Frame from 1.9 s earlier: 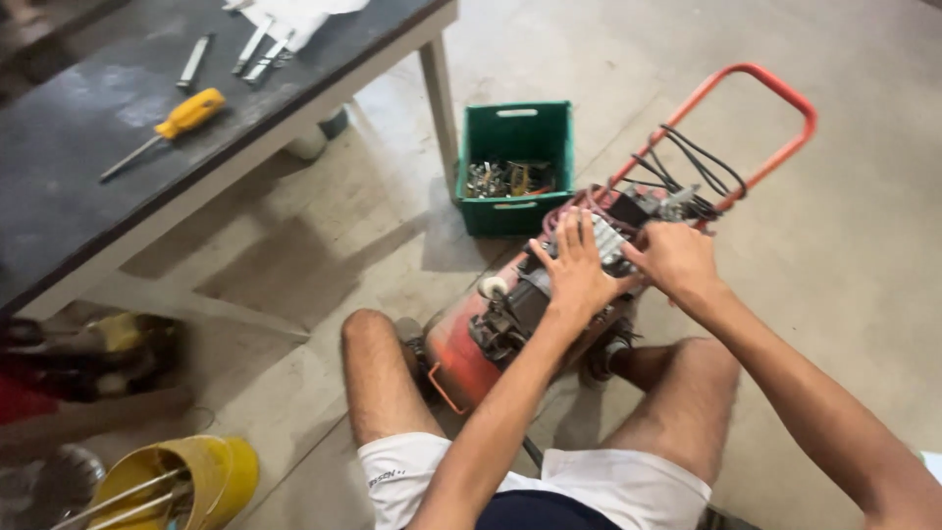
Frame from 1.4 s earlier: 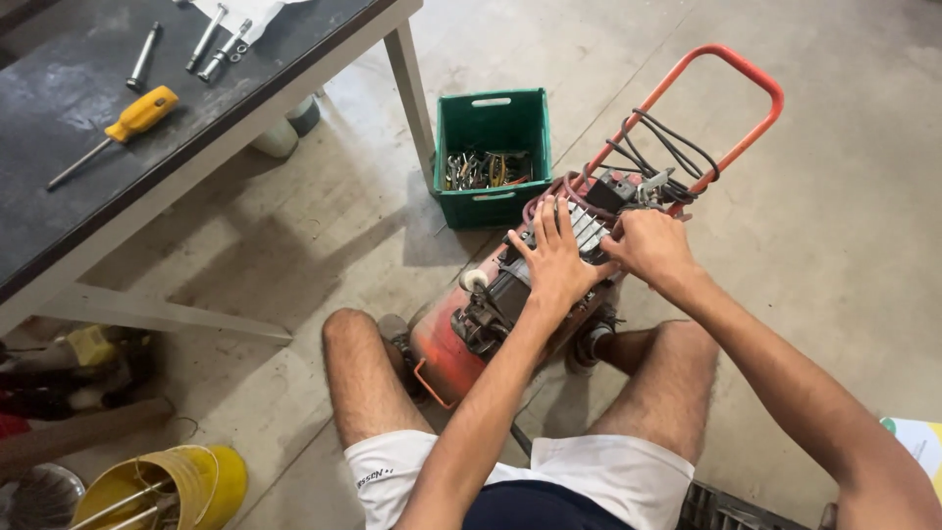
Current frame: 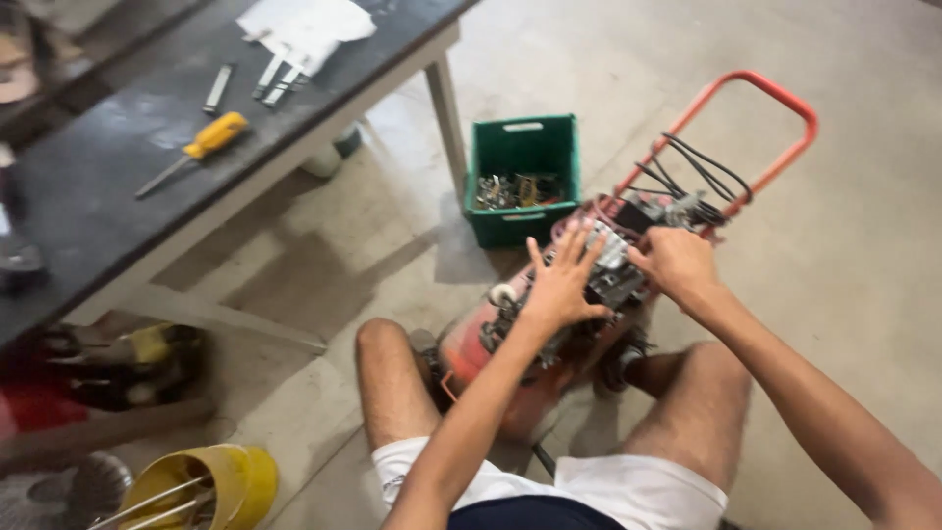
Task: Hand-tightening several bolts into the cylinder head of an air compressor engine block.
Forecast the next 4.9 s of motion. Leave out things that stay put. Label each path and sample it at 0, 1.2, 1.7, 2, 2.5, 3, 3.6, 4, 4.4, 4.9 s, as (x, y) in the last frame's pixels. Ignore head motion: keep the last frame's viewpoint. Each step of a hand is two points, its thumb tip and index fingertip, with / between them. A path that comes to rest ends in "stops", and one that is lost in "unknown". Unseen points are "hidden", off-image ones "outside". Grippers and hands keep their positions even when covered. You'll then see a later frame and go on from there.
long silver hex bolt: (281, 85) (281, 85) (281, 85) (281, 85) (315, 85) (311, 107) (418, 163) (616, 356) (625, 363) (626, 358)
left hand: (605, 318)/(603, 237) (608, 326)/(607, 240) (611, 326)/(606, 240) (423, 168)/(424, 155) (294, 106)/(304, 92) (280, 135)/(317, 111) (389, 154)/(395, 144) (596, 382)/(591, 356) (605, 389)/(604, 365) (605, 386)/(605, 362)
right hand: (631, 254)/(647, 258) (638, 261)/(653, 265) (635, 265)/(652, 276) (702, 300)/(712, 293) (759, 445)/(760, 441) (757, 435)/(761, 428) (749, 401)/(752, 387) (589, 385)/(574, 350) (587, 392)/(576, 362) (588, 391)/(576, 362)

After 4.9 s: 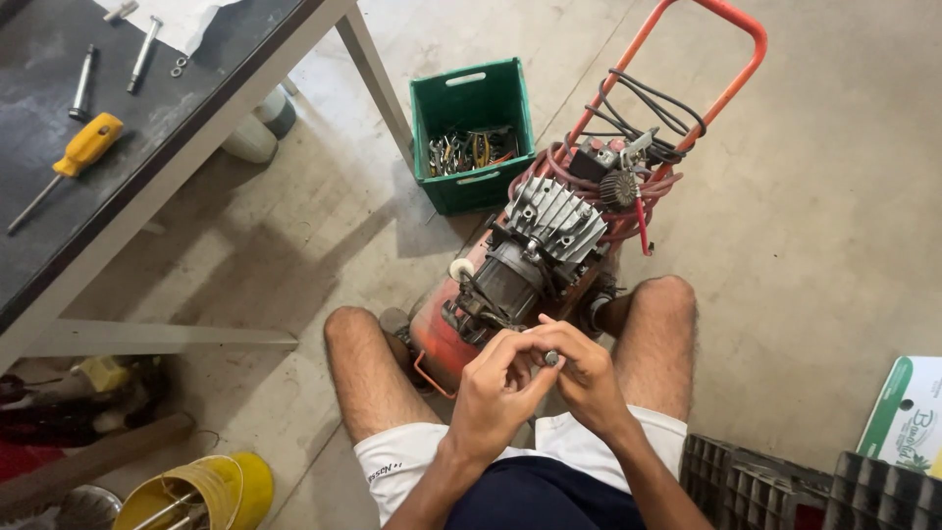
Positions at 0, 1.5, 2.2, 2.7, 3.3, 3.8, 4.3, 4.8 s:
long silver hex bolt: (551, 358) (580, 201) (570, 207) (556, 210) (565, 209) (556, 214) (569, 207) (564, 206)
left hand: (554, 371)/(550, 347) (583, 250)/(552, 194) (579, 249)/(549, 192) stops
right hand: (543, 372)/(526, 346) (578, 207)/(585, 190) (569, 214)/(577, 196) (556, 221)/(562, 206) (567, 220)/(570, 206) (547, 229)/(555, 221) (561, 219)/(555, 207) (541, 223)/(548, 212)

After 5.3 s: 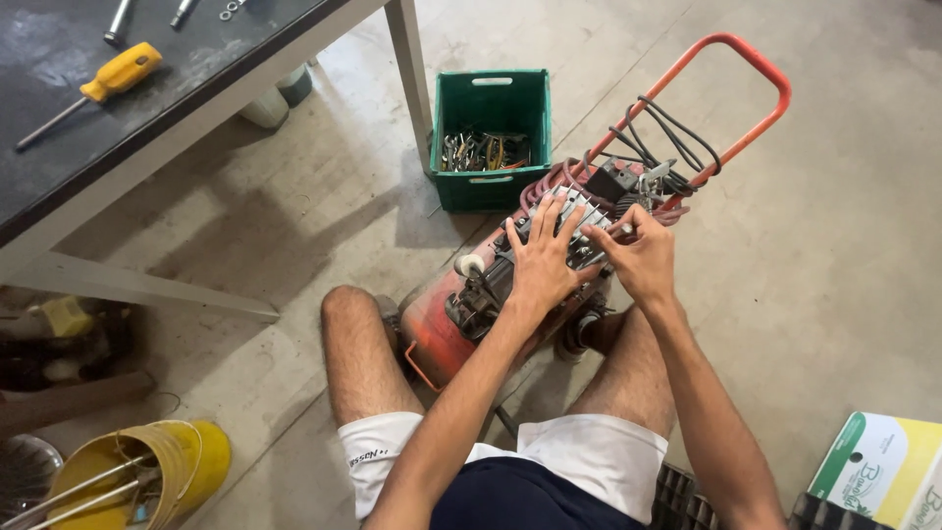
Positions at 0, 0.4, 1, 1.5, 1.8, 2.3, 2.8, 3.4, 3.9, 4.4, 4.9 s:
left hand: (598, 266)/(583, 208) (598, 267)/(583, 208) (596, 246)/(590, 236) (572, 245)/(591, 234) (576, 243)/(586, 234) (571, 254)/(586, 243) (578, 260)/(589, 246) (580, 265)/(586, 249) (590, 249)/(592, 246) (597, 246)/(595, 242) (594, 256)/(602, 231)
right hand: (586, 234)/(609, 235) (590, 246)/(593, 234) (582, 234)/(611, 231) (586, 240)/(597, 231) (588, 239)/(607, 236) (606, 235)/(596, 225) (599, 243)/(609, 234) (607, 250)/(606, 242) (589, 242)/(607, 227) (598, 237)/(609, 233) (597, 240)/(615, 232)

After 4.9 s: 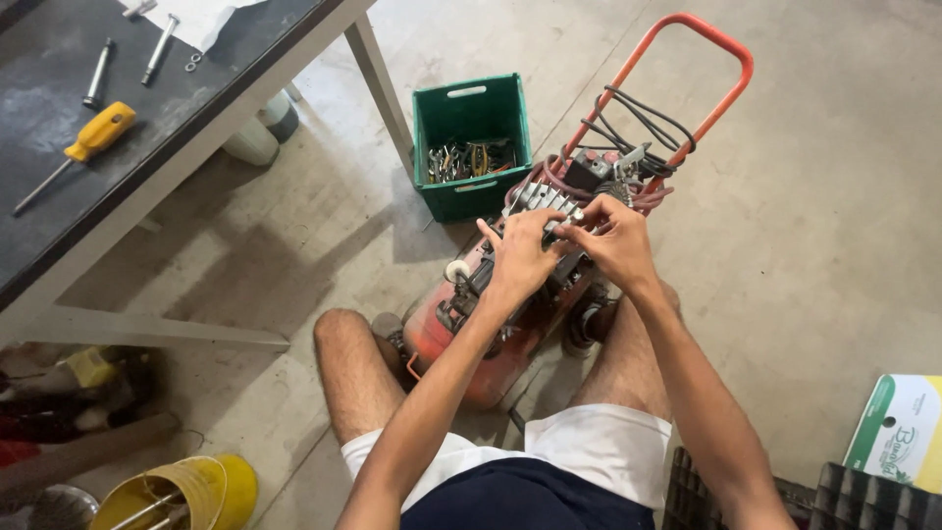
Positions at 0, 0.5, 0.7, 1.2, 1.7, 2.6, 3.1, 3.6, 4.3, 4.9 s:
right hand: (560, 233)/(577, 223) (555, 231)/(575, 223) (558, 235)/(556, 215) (554, 239)/(562, 205) (561, 235)/(562, 219) (562, 235)/(568, 221) (556, 237)/(570, 220) (553, 237)/(574, 227) (553, 245)/(573, 227) (552, 244)/(561, 219)

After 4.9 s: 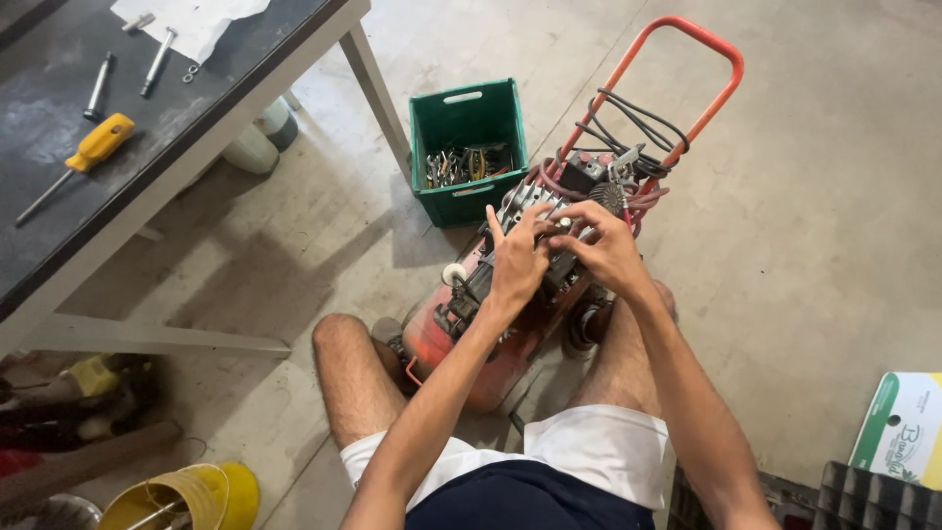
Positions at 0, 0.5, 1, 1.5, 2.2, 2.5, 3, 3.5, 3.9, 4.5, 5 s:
left hand: (548, 242)/(552, 207) (551, 243)/(549, 201) (554, 237)/(556, 210) (555, 234)/(556, 211) (550, 238)/(549, 211) (555, 250)/(548, 203) (563, 247)/(551, 206) (557, 248)/(557, 206) (550, 241)/(554, 218) (559, 261)/(544, 210) (559, 262)/(544, 209)
right hand: (546, 243)/(553, 218) (552, 240)/(554, 227) (546, 240)/(563, 223) (544, 236)/(557, 222) (547, 239)/(565, 225) (551, 238)/(560, 223) (549, 240)/(561, 224) (550, 238)/(557, 222) (539, 247)/(551, 220) (545, 243)/(562, 227) (589, 240)/(575, 220)

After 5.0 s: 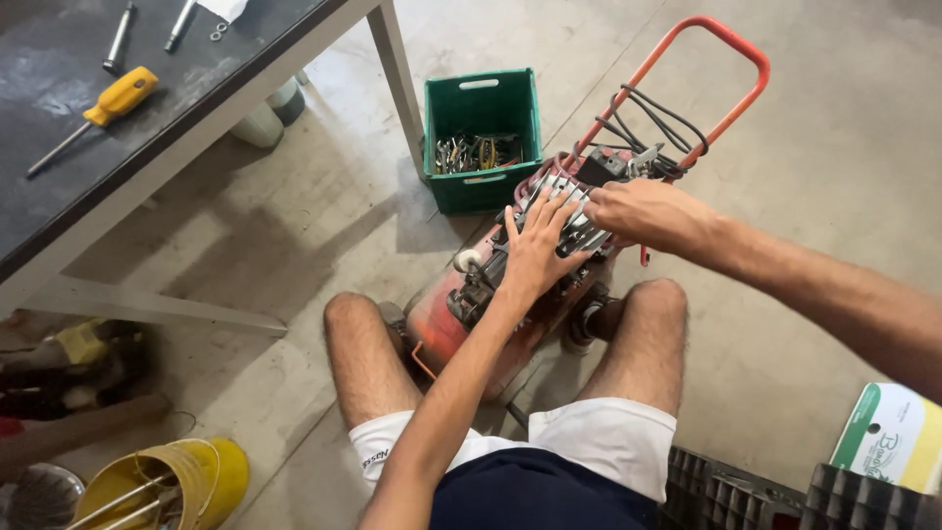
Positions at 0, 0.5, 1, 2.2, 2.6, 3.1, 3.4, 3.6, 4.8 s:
right hand: (621, 238)/(610, 216) (572, 216)/(614, 218) (613, 240)/(613, 219) (603, 228)/(619, 223) (572, 212)/(614, 219) (602, 242)/(617, 226) (588, 228)/(621, 209) (593, 224)/(623, 216) (598, 233)/(613, 225)

